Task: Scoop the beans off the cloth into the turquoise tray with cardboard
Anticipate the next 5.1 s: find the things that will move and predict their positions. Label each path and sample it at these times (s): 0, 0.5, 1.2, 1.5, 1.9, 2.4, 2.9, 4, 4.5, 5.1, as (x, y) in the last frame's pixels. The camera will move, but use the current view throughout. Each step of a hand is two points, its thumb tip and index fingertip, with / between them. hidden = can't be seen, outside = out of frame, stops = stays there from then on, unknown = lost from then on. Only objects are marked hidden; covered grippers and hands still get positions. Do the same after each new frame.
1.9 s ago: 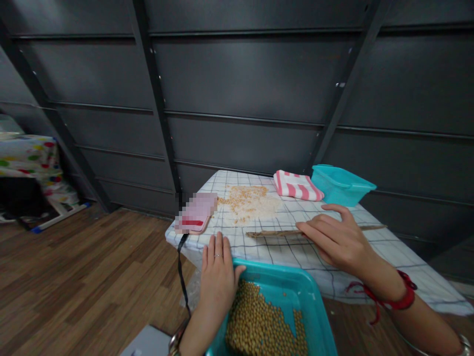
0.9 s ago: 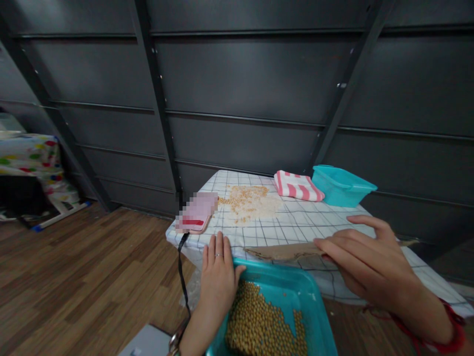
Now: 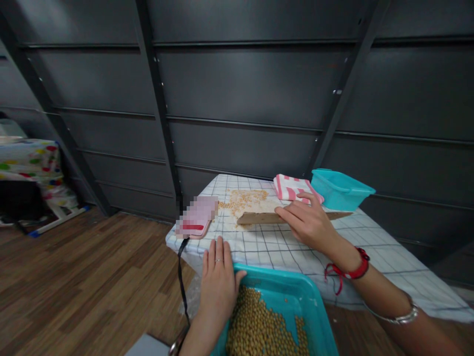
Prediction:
brown cardboard piece: (284, 218) (286, 219) (298, 233) (299, 233) (299, 234) (311, 243) (303, 237) (318, 248) (316, 255) (314, 254)
right hand: (288, 213)/(276, 212) (292, 216)/(277, 216) (308, 234)/(291, 232) (309, 232)/(293, 230) (306, 234)/(294, 233) (322, 241)/(308, 242) (313, 236)/(300, 236) (338, 247)/(318, 247) (338, 252)/(318, 254) (337, 253)/(315, 257)

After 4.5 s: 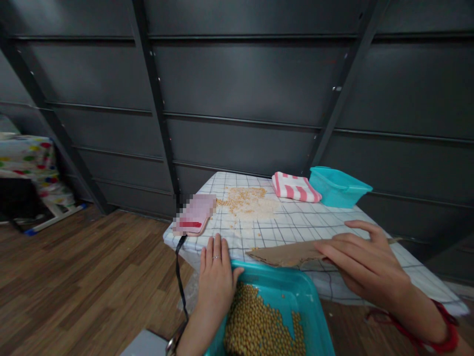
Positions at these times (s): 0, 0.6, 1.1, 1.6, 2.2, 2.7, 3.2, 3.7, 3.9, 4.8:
right hand: (336, 248)/(315, 250) (334, 249)/(312, 253) (338, 247)/(318, 249) (332, 249)/(312, 252) (325, 248)/(309, 251) (337, 262)/(313, 262) (331, 258)/(311, 258) (338, 255)/(316, 254) (338, 255)/(316, 256) (338, 249)/(317, 253)

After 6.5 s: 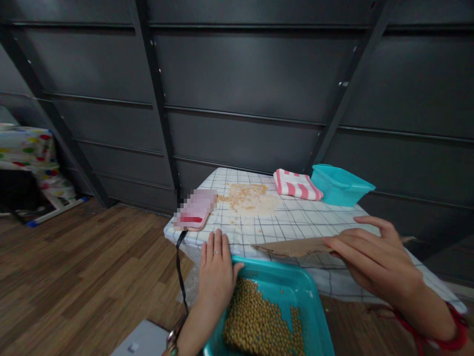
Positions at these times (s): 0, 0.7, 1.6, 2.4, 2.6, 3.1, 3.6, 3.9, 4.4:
brown cardboard piece: (323, 245) (315, 226) (315, 229) (315, 230) (316, 233) (316, 231) (314, 236) (315, 240) (320, 246)
right hand: (341, 245)/(323, 245) (322, 226)/(312, 224) (324, 226)/(310, 224) (324, 233)/(308, 232) (326, 233)/(312, 233) (325, 230)/(312, 229) (325, 237)/(311, 236) (330, 241)/(315, 244) (341, 250)/(319, 251)

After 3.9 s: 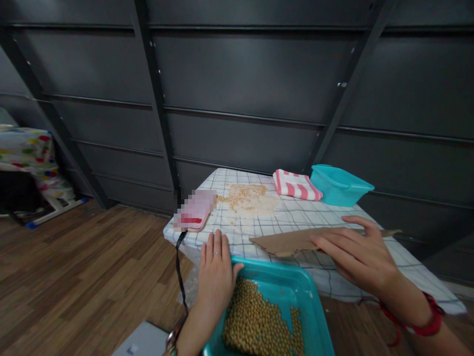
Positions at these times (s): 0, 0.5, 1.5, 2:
brown cardboard piece: (313, 240) (319, 246) (309, 231) (298, 230)
right hand: (329, 241)/(314, 244) (339, 250)/(318, 251) (321, 234)/(306, 231) (307, 235)/(293, 232)

